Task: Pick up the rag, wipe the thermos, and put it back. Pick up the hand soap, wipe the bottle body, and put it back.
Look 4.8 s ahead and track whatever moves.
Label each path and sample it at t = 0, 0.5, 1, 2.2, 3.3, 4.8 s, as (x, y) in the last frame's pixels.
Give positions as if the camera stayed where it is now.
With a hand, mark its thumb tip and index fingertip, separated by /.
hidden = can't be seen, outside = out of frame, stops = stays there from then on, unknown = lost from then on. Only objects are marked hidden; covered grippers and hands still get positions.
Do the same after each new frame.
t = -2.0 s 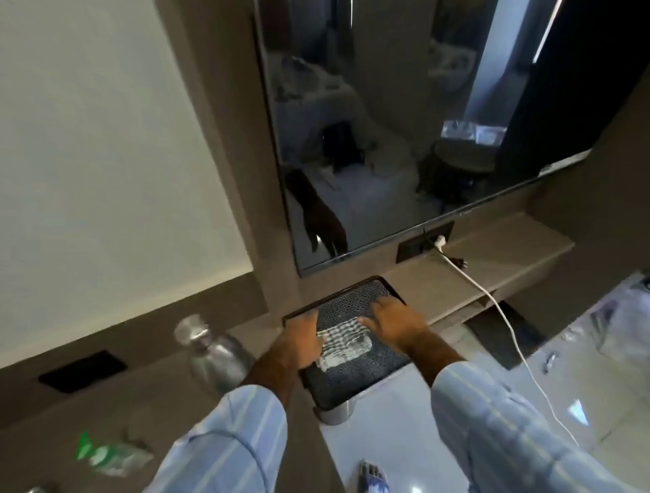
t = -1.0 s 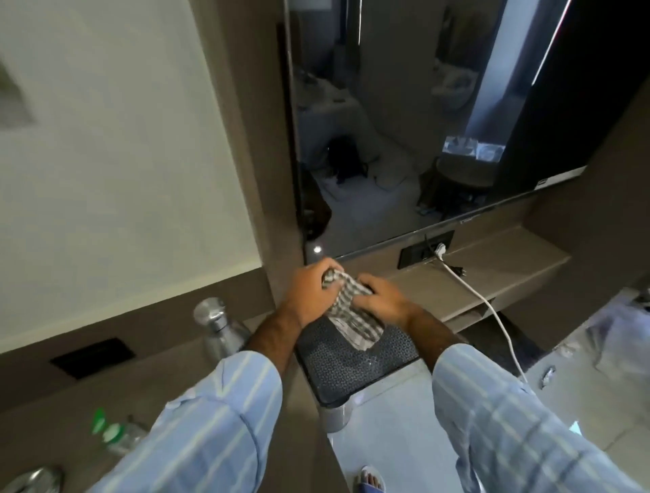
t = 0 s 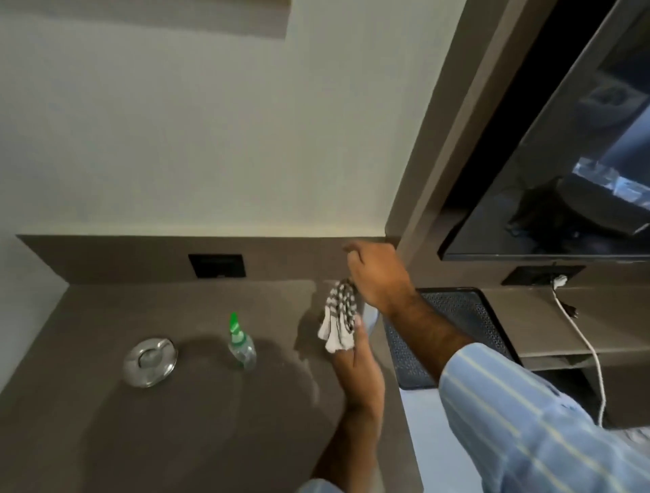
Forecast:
checkered rag: (339, 316) (331, 322) (312, 308) (269, 318) (215, 254) (290, 330)
hand soap bottle with green pump: (242, 348) (242, 348) (242, 348) (242, 348) (218, 315) (320, 214)
left hand: (349, 316)/(333, 303) (349, 323)/(341, 315) (329, 307)/(321, 297) (252, 335)/(258, 315) (174, 264)/(172, 251) (299, 357)/(297, 341)
right hand: (354, 249)/(346, 253) (357, 240)/(348, 250) (357, 243)/(347, 251) (293, 370)/(291, 386) (223, 294)/(223, 282) (315, 207)/(332, 191)

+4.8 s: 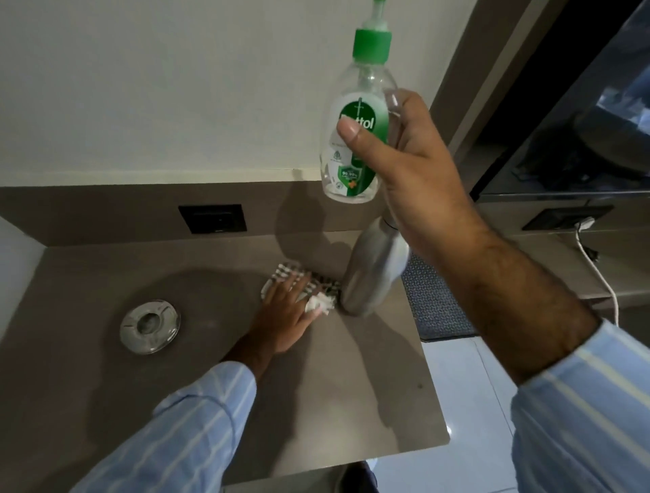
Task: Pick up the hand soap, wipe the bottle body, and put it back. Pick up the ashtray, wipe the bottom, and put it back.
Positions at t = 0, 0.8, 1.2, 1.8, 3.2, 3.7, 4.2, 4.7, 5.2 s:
checkered rag: (302, 288) (260, 356) (260, 359) (210, 398) (120, 338) (90, 310) (111, 422) outside (47, 222)
hand soap bottle with green pump: (359, 132) (296, 209) (267, 255) (241, 299) stops
round steel ashtray: (150, 326) (150, 326) (150, 326) (150, 326) hidden (124, 253) (137, 312) (119, 337) hidden
left hand: (314, 315)/(310, 298) (269, 383)/(274, 353) (278, 391)/(274, 356) (190, 444)/(202, 400) (102, 360)/(113, 343) (134, 308)/(115, 292) (117, 465)/(134, 421) outside (6, 215)/(24, 184)
right hand: (346, 126)/(362, 108) (282, 205)/(301, 177) (256, 256)/(274, 236) (238, 322)/(247, 290) (151, 297)/(87, 315) (121, 233)/(123, 233) (145, 294)/(149, 305) (119, 328)/(152, 335) (78, 233)/(124, 230)

